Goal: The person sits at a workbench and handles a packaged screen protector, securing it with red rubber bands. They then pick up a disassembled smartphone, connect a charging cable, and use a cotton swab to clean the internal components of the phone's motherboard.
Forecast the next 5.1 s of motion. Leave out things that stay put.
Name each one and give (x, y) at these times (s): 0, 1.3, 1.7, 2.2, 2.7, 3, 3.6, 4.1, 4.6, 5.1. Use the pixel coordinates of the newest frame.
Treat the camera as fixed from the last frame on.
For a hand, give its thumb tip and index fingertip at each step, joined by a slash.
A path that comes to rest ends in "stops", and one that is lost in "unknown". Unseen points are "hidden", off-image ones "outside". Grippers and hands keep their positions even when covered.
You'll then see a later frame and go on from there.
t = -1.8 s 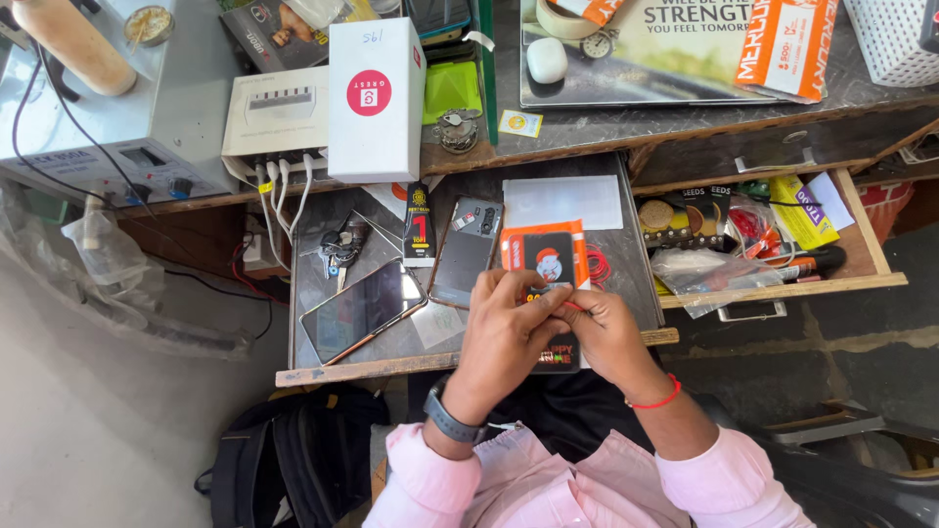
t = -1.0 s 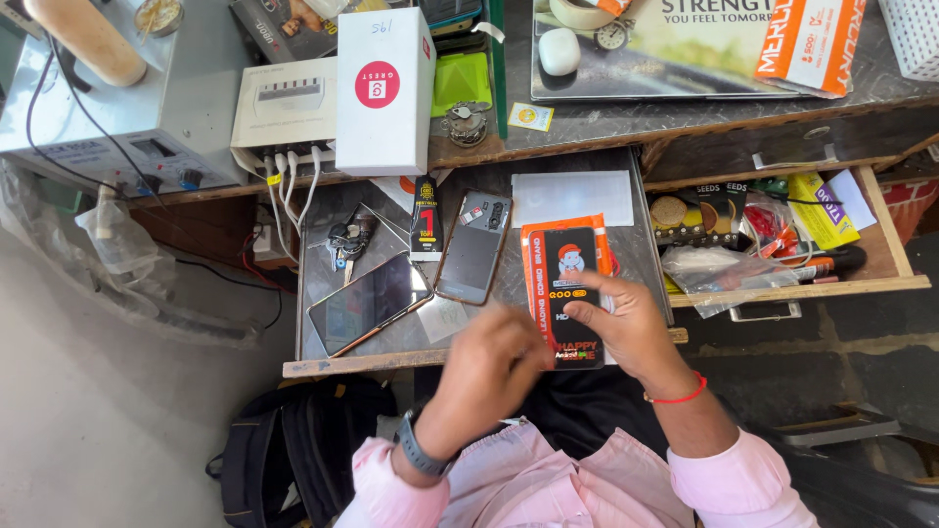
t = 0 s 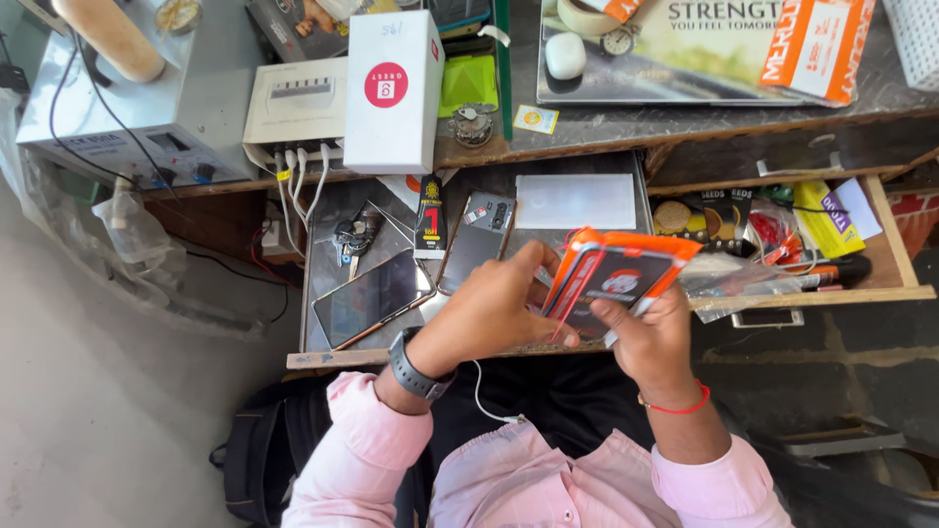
orange and black screen package: (616, 283) (704, 312) (609, 343) (608, 354) (619, 326) (619, 326) (663, 332) (722, 321) (697, 320) (647, 373)
red rubber band: hidden (575, 286) (559, 318) (532, 369) hidden hidden hidden hidden hidden hidden
red rubber band: hidden hidden hidden hidden hidden hidden (582, 297) (580, 297) (592, 319) (606, 343)
left hand: (579, 342)/(553, 269) (571, 277)/(564, 267) (573, 301)/(570, 295) (508, 343)/(531, 312) (578, 377)/(558, 319) (579, 359)/(565, 326) (594, 366)/(599, 320) (576, 303)/(573, 284) (602, 296)/(605, 293) (595, 333)/(609, 327)
right hand: (591, 301)/(601, 257) (713, 311)/(707, 287) (610, 352)/(598, 323) (615, 362)/(592, 304) (606, 339)/(606, 311) (607, 334)/(607, 311) (747, 336)/(673, 277) (728, 335)/(722, 315) (709, 328)/(696, 270) (656, 369)/(637, 324)

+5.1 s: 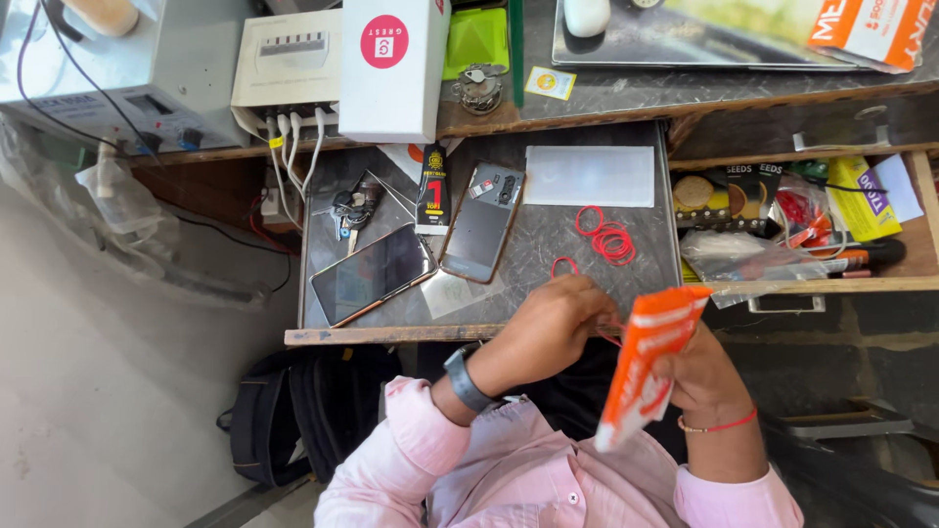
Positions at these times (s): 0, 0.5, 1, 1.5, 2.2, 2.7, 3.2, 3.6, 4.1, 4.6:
orange and black screen package: (648, 364) (610, 346) (640, 343) (684, 350) (688, 355) (661, 364) (593, 372) (631, 354) (592, 364) (566, 388)
red rubber band: (607, 333) (498, 300) hidden hidden hidden hidden hidden hidden hidden hidden
red rubber band: hidden hidden hidden hidden (616, 258) (570, 367) (580, 370) hidden hidden hidden
left hand: (597, 322)/(611, 316) (491, 307)/(517, 280) (598, 385)/(583, 343) (598, 332)/(598, 317) (612, 268)/(610, 264) (465, 354)/(477, 363) (582, 409)/(577, 335) (596, 417)/(582, 350) (579, 369)/(569, 317) (551, 356)/(546, 349)
right hand: (658, 360)/(640, 313) (602, 353)/(597, 319) (626, 354)/(616, 343) (681, 356)/(693, 318) (690, 358)/(695, 297) (670, 366)/(652, 330) (585, 390)/(587, 365) (614, 356)/(618, 336) (592, 370)/(579, 352) (569, 405)/(559, 383)

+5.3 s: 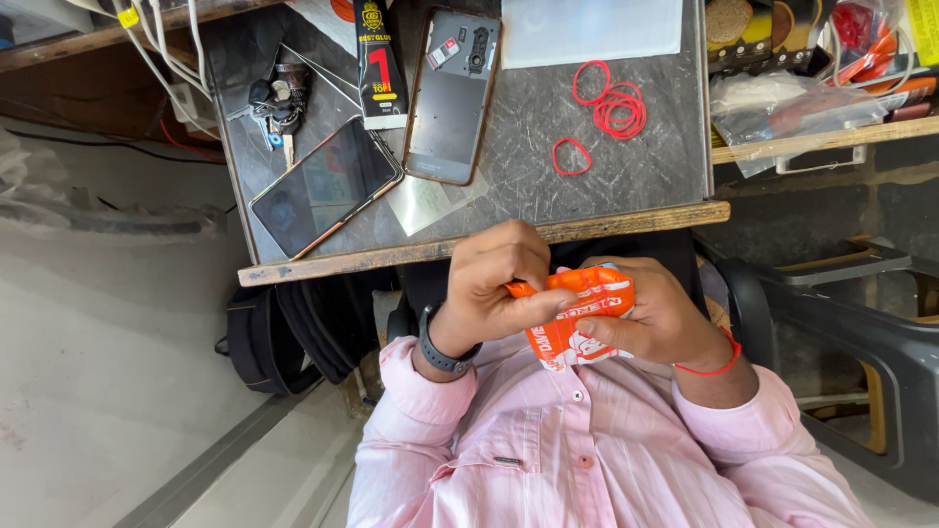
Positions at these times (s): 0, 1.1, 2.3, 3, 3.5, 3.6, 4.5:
orange and black screen package: (577, 311) (630, 243) (575, 201) (554, 183) (567, 187) (568, 187) (596, 202)
left hand: (576, 300)/(535, 287) (559, 268)/(595, 249) (561, 231)/(554, 190) (547, 215)/(523, 172) (558, 219)/(528, 172) (561, 224)/(528, 178) (555, 226)/(567, 205)
right hand: (580, 329)/(568, 302) (646, 243)/(627, 203) (605, 287)/(601, 262) (590, 308)/(607, 305) (619, 297)/(633, 283) (648, 292)/(663, 263) (605, 264)/(609, 244)

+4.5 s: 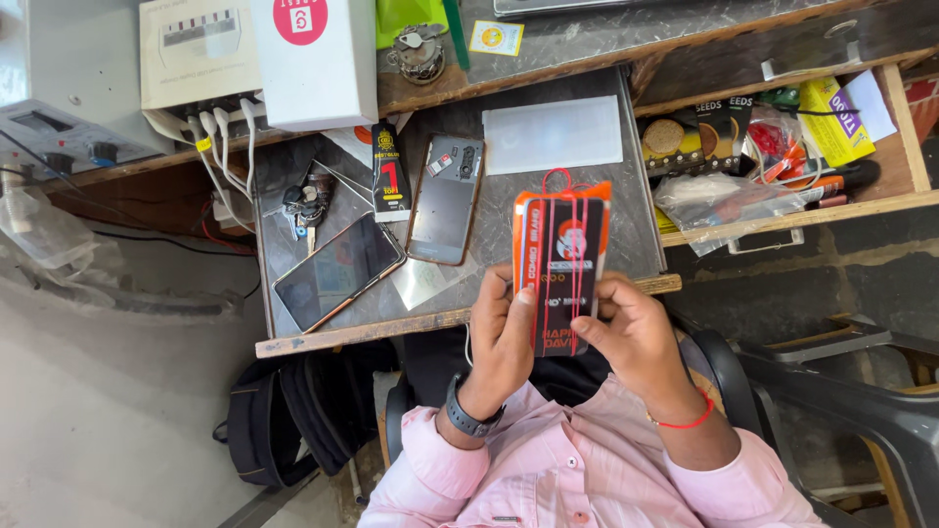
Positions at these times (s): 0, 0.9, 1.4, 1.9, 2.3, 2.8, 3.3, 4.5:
orange and black screen package: (560, 270) (594, 263) (601, 251) (559, 258) (562, 259) (592, 276) (678, 300) (608, 335)
red rubber band: hidden hidden hidden hidden hidden hidden (551, 230) (540, 355)
left hand: (526, 289)/(537, 272) (543, 328)/(536, 341) (553, 324)/(549, 297) (543, 312)/(537, 274) (546, 313)/(542, 278) (571, 328)/(569, 289) (544, 236)/(539, 224) (503, 333)/(522, 310)
right hand: (574, 323)/(577, 306) (622, 294)/(609, 288) (627, 293)/(615, 279) (580, 352)/(600, 272) (593, 348)/(606, 276) (642, 343)/(634, 256) (683, 312)/(679, 281) (625, 345)/(586, 290)

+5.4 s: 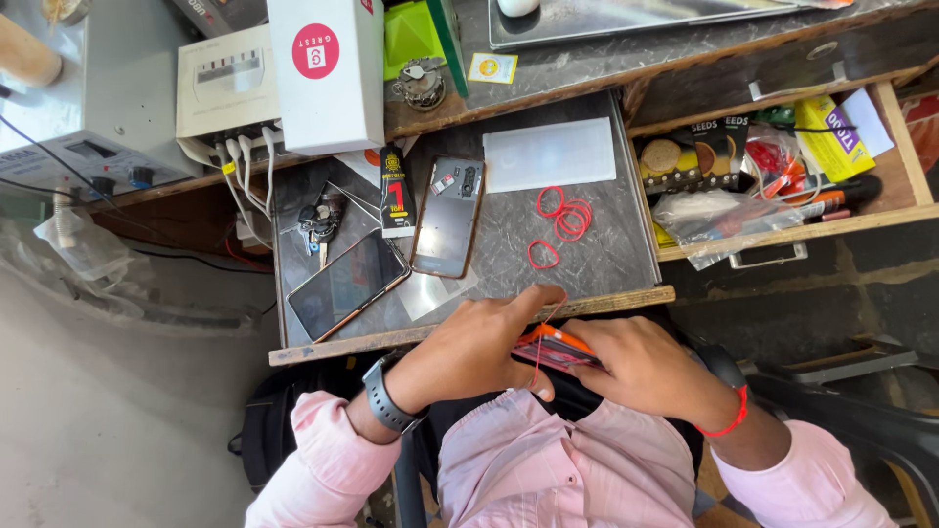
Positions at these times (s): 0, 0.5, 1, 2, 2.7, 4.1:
orange and black screen package: (558, 349) (599, 332) (552, 351) (578, 339) (571, 333) (647, 341)
red rubber band: (540, 346) (514, 314) (514, 324) (568, 309) hidden hidden
left hand: (550, 395)/(559, 291) (462, 329)/(479, 347) (530, 396)/(546, 313) (531, 330)/(529, 283) (539, 321)/(536, 306) (589, 247)/(577, 226)
right hand: (577, 374)/(566, 333) (604, 340)/(589, 299) (584, 380)/(571, 343) (585, 345)/(569, 308) (569, 339)/(568, 308) (640, 378)/(616, 343)

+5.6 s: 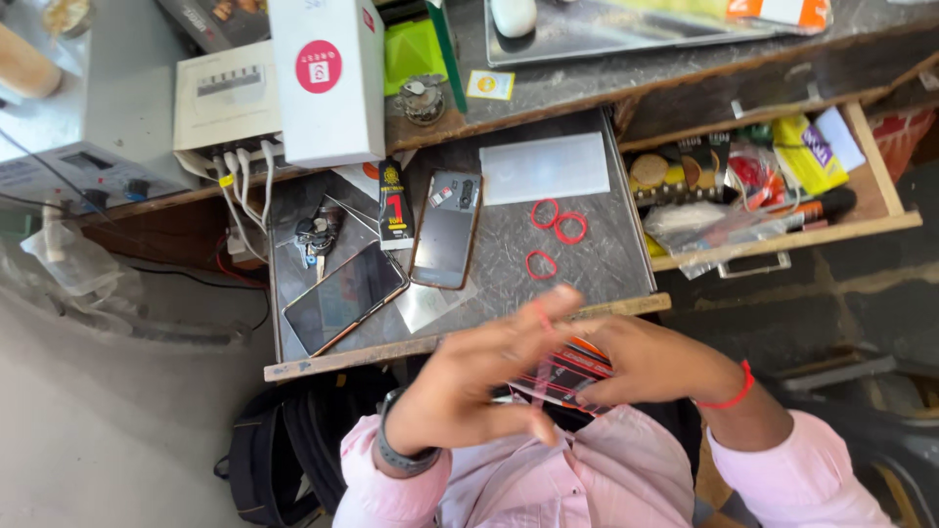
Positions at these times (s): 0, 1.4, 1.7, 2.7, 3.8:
orange and black screen package: (565, 375) (597, 343) (575, 357) (641, 346) (580, 372)
red rubber band: hidden hidden hidden (600, 284) (559, 368)
left hand: (555, 441)/(572, 332) (572, 350)/(561, 342) (554, 372)/(545, 350) (581, 287)/(586, 283) (561, 393)/(543, 339)
right hand: (585, 402)/(541, 356) (582, 354)/(578, 321) (579, 385)/(577, 358) (647, 364)/(618, 318) (588, 393)/(570, 378)

